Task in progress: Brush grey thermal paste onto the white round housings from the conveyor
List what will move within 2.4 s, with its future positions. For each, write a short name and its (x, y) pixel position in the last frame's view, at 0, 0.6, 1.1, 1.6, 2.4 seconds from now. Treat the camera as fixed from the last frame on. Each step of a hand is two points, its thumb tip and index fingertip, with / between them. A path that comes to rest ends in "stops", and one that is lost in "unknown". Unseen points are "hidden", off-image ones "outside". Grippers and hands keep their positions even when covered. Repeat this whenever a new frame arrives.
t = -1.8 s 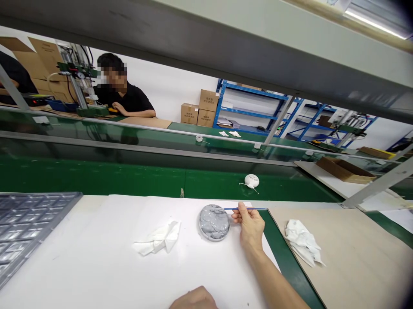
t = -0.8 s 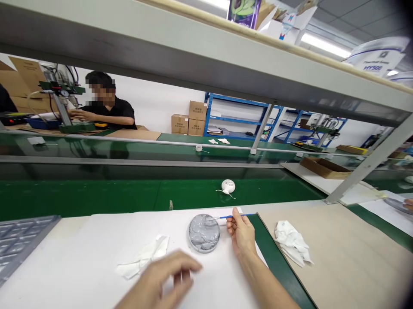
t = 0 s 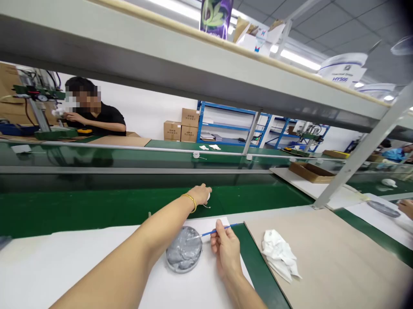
thin blue paste brush: (213, 232) (215, 230) (216, 236) (202, 266) (200, 272)
white round housing: (208, 196) (115, 250) outside outside outside
left hand: (210, 199)/(210, 193) (121, 232)/(141, 220) outside/(166, 293) outside/(162, 285) outside/(162, 286)
right hand: (219, 220)/(217, 232) (219, 222)/(218, 228) (218, 231)/(220, 234) (208, 252)/(206, 262) (204, 263)/(201, 273)

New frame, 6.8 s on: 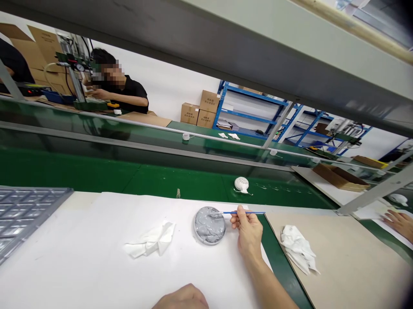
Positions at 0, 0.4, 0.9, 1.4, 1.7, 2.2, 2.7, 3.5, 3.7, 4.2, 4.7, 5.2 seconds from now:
thin blue paste brush: (239, 213) (238, 212) (238, 212) (240, 213) (241, 212) (241, 214) (237, 213) (241, 215) (241, 216) (235, 220) (225, 237) (233, 244)
white round housing: (241, 184) (241, 184) (241, 184) (241, 184) (241, 184) (217, 183) (191, 182) (192, 283) (190, 281) (185, 265) stops
right hand: (240, 206)/(238, 212) (238, 206)/(237, 211) (236, 207)/(236, 211) (244, 208)/(241, 212) (244, 207)/(242, 211) (243, 208)/(240, 212) (239, 208)/(237, 212) (243, 208)/(241, 212) (242, 209)/(240, 213) (240, 214)/(238, 219) (231, 230)/(227, 235) (234, 240)/(231, 243)

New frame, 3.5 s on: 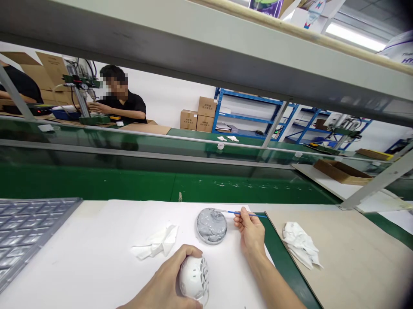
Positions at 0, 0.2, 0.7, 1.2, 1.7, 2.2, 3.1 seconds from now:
thin blue paste brush: (241, 214) (241, 215) (235, 219) (225, 235) (232, 240) (240, 242) (237, 246)
white round housing: (194, 276) (192, 275) (187, 260) stops
left hand: outside/(198, 260) (189, 306)/(200, 257) (192, 284)/(192, 244) (195, 283)/(193, 241) (194, 283)/(192, 241) (193, 281)/(192, 240) (193, 287)/(193, 242)
right hand: (242, 207)/(241, 212) (241, 208)/(240, 213) (239, 213)/(238, 218) (230, 227)/(227, 234) (232, 236)/(230, 240) (237, 238)/(236, 242) (236, 243)/(233, 246)

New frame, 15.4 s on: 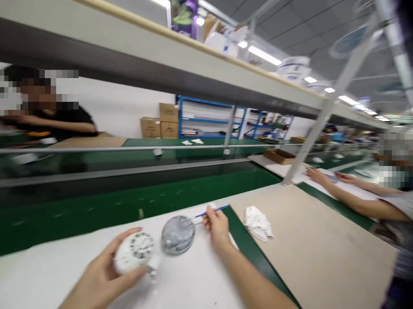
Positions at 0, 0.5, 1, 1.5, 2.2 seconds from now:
thin blue paste brush: (206, 214) (203, 221) (192, 242) (188, 250) (191, 253)
white round housing: hidden (157, 289) (151, 291) (149, 293) (149, 295)
right hand: (208, 206)/(207, 214) (203, 215)/(203, 221) (194, 234)/(194, 240) (189, 243)/(188, 249) (190, 250)/(189, 253)

